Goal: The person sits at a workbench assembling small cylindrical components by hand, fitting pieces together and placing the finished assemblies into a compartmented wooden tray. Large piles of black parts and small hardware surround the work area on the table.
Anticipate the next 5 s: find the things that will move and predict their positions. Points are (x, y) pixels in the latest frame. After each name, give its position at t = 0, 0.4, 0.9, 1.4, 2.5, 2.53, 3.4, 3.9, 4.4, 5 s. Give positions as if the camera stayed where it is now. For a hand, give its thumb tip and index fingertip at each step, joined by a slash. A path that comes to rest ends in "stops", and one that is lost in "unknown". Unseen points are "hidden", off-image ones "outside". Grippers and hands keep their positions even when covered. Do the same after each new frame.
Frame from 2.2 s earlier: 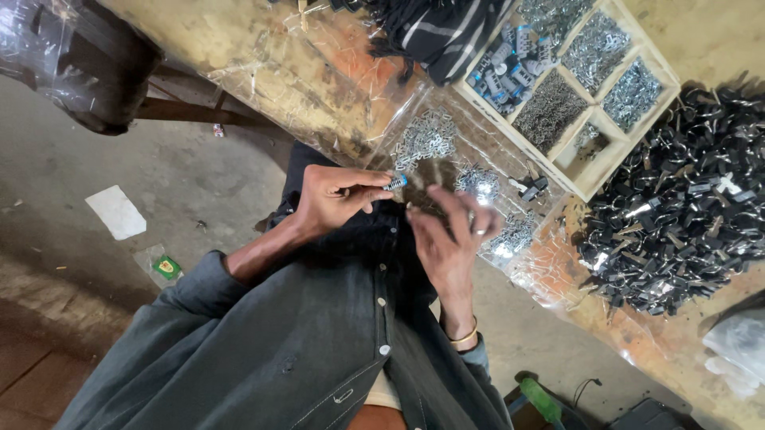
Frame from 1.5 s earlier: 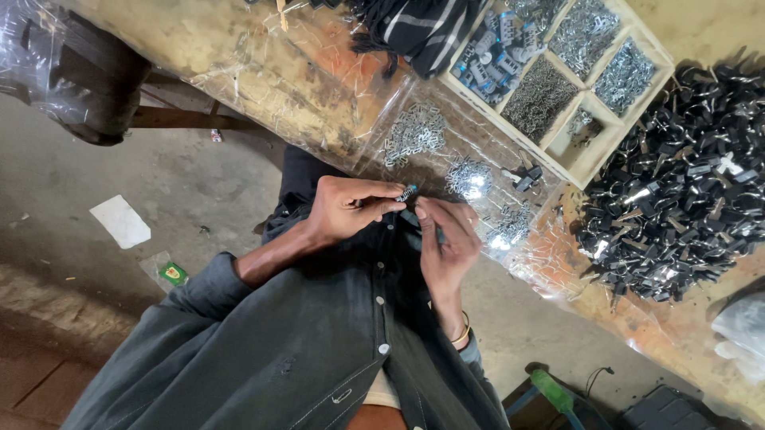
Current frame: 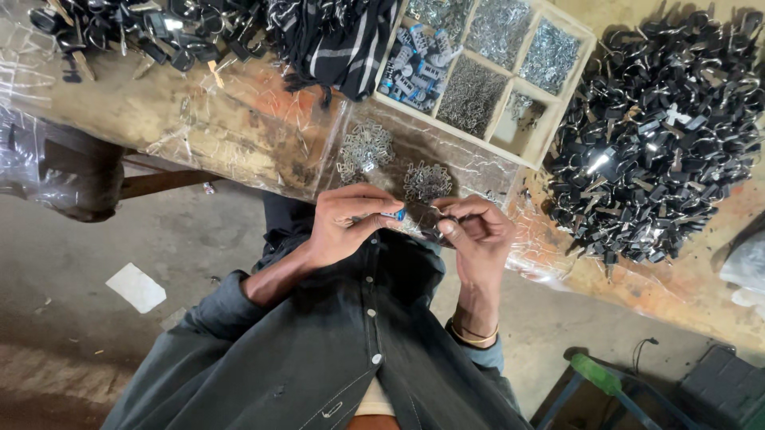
black-headed keys on a ring: (435, 219) (445, 226) (574, 175) hidden hidden hidden hidden hidden hidden hidden
small metal lock cylinder with blue end: hidden hidden hidden hidden (465, 66) (467, 69) (468, 88) (463, 95) (462, 96) (467, 84)
black-headed keys on a ring: hidden hidden hidden (580, 228) hidden hidden (489, 160) stops
left hand: (391, 218)/(397, 203) (392, 218)/(397, 203) (393, 256)/(396, 235) (407, 217)/(411, 205) (454, 76)/(460, 57) (455, 78)/(463, 59) (456, 102)/(463, 81) (457, 105)/(459, 86) (456, 103)/(457, 88) (456, 98)/(458, 78)
right hand: (442, 225)/(453, 214) (424, 226)/(435, 212) (558, 181)/(578, 158) (564, 217)/(573, 214) (469, 115)/(478, 99) (468, 113)/(477, 99) (488, 91)/(493, 87) (474, 97)/(472, 86) (473, 103)/(473, 86) (468, 101)/(479, 88)

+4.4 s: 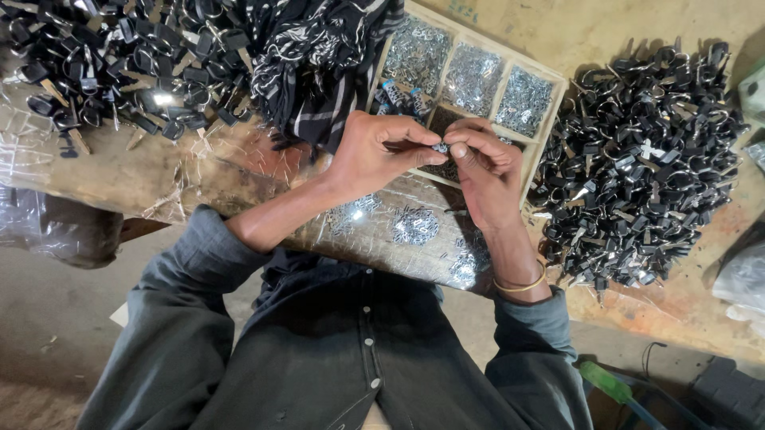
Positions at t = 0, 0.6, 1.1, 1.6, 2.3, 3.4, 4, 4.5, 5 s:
right hand: (452, 153)/(451, 139) (448, 149)/(458, 137) (460, 146)/(461, 139) (447, 150)/(448, 139) (461, 143)/(460, 138) (450, 154)/(455, 146) (455, 140)/(454, 135) (448, 150)/(448, 141) (462, 140)/(471, 133)

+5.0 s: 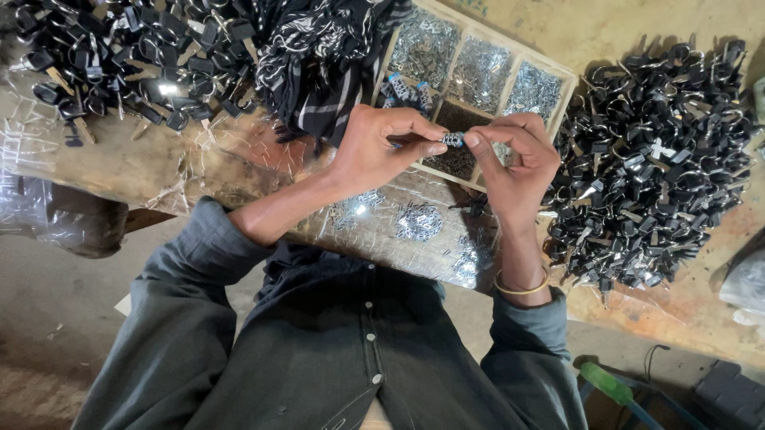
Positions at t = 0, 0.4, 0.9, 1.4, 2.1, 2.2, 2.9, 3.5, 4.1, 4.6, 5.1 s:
small metal lock cylinder with blue end: (453, 140) (453, 140) (452, 143) (453, 135) (378, 265) (381, 262) (340, 246) (382, 258) (381, 260) (378, 256) (377, 270)
left hand: (440, 148)/(438, 137) (440, 149)/(440, 138) (439, 149)/(440, 139) (437, 143)/(438, 132) (368, 276)/(370, 259) (371, 274)/(372, 258) (334, 258)/(331, 245) (371, 269)/(372, 254) (370, 271)/(373, 257) (366, 266)/(368, 252) (371, 277)/(374, 264)
right hand: (469, 136)/(478, 128) (467, 138)/(466, 128) (472, 151)/(461, 130) (471, 222)/(482, 205) (407, 287)/(410, 277) (406, 278)/(403, 265) (358, 267)/(362, 240) (398, 270)/(401, 264) (391, 268)/(398, 259) (387, 273)/(392, 259) (382, 280)/(387, 268)

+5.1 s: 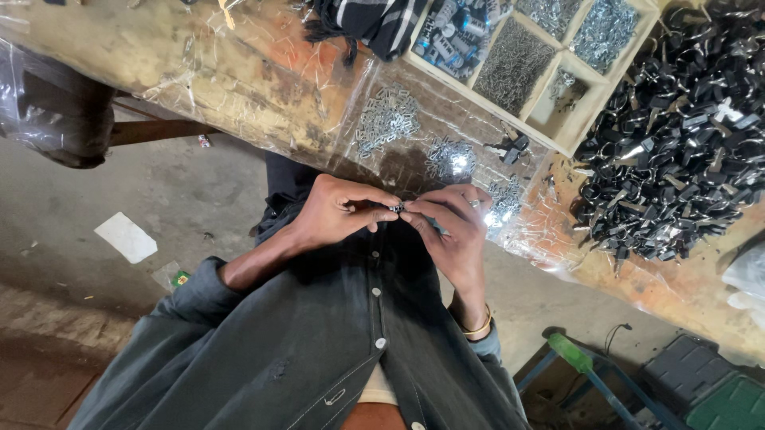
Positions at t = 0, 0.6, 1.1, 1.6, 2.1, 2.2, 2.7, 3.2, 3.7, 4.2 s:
small metal lock cylinder with blue end: (396, 208) (398, 214) (398, 214) (395, 207) (393, 193) (394, 192) (400, 195) (410, 198) (408, 202) (401, 195)
left hand: (388, 214)/(393, 200) (390, 219)/(397, 206) (390, 220)/(397, 206) (381, 213)/(389, 199) (380, 201)/(384, 186) (380, 201)/(384, 186) (387, 203)/(392, 189) (393, 210)/(398, 194) (395, 212)/(398, 197) (388, 206)/(389, 190)
right hand: (402, 217)/(410, 205) (405, 222)/(412, 207) (404, 231)/(408, 209) (416, 211)/(428, 187) (414, 215)/(439, 192) (413, 218)/(440, 190) (418, 216)/(422, 210) (415, 211)/(433, 196) (450, 222)/(472, 204) (445, 228)/(481, 208)

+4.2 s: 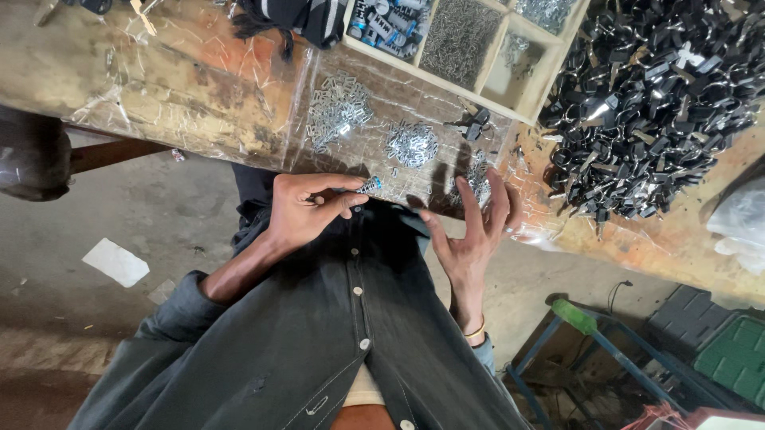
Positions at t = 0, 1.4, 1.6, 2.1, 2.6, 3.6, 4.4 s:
small metal lock cylinder with blue end: (369, 185) (372, 184) (370, 181) (372, 181) (356, 177) (364, 177) (381, 196)
left hand: (358, 198)/(357, 181) (360, 196)/(361, 181) (358, 193)/(359, 177) (354, 196)/(359, 183) (343, 189)/(344, 173) (354, 191)/(352, 174) (378, 206)/(384, 187)
right hand: (419, 213)/(453, 187) (386, 203)/(394, 178) (387, 207)/(388, 198) (375, 198)/(401, 174) (376, 196)/(381, 176) (378, 189)/(381, 183) (466, 139)/(487, 118)

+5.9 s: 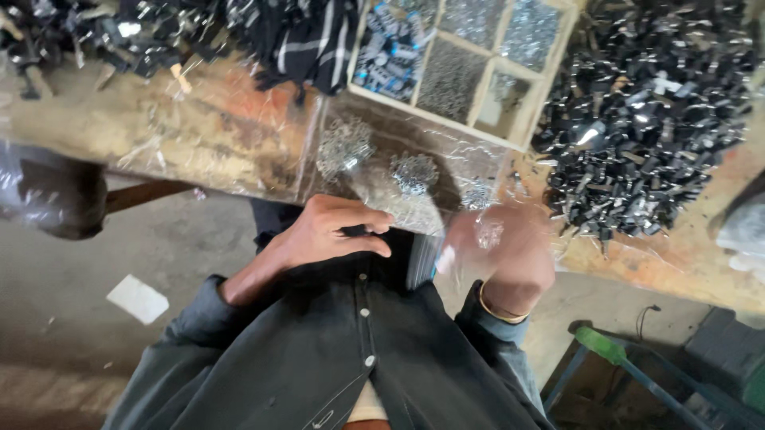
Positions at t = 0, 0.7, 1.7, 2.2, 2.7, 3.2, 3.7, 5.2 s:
small metal lock cylinder with blue end: hidden hidden (443, 30) (442, 52) (441, 64) (440, 71) (436, 71) (434, 79)
black-headed keys on a ring: hidden (592, 165) (500, 158) (485, 162) (485, 162) (485, 162) hidden hidden
left hand: (383, 251)/(384, 221) (387, 202)/(395, 184) (440, 51)/(454, 14) (428, 58)/(449, 37) (435, 79)/(437, 55) (436, 84)/(437, 60) (436, 83)/(433, 60) (434, 88)/(432, 69)
right hand: (463, 212)/(452, 217) (570, 153)/(581, 150) (483, 148)/(493, 139) (454, 81)/(459, 69) (467, 66)/(471, 59) (457, 72)/(453, 61) (451, 74)/(451, 62) (441, 87)/(440, 74)

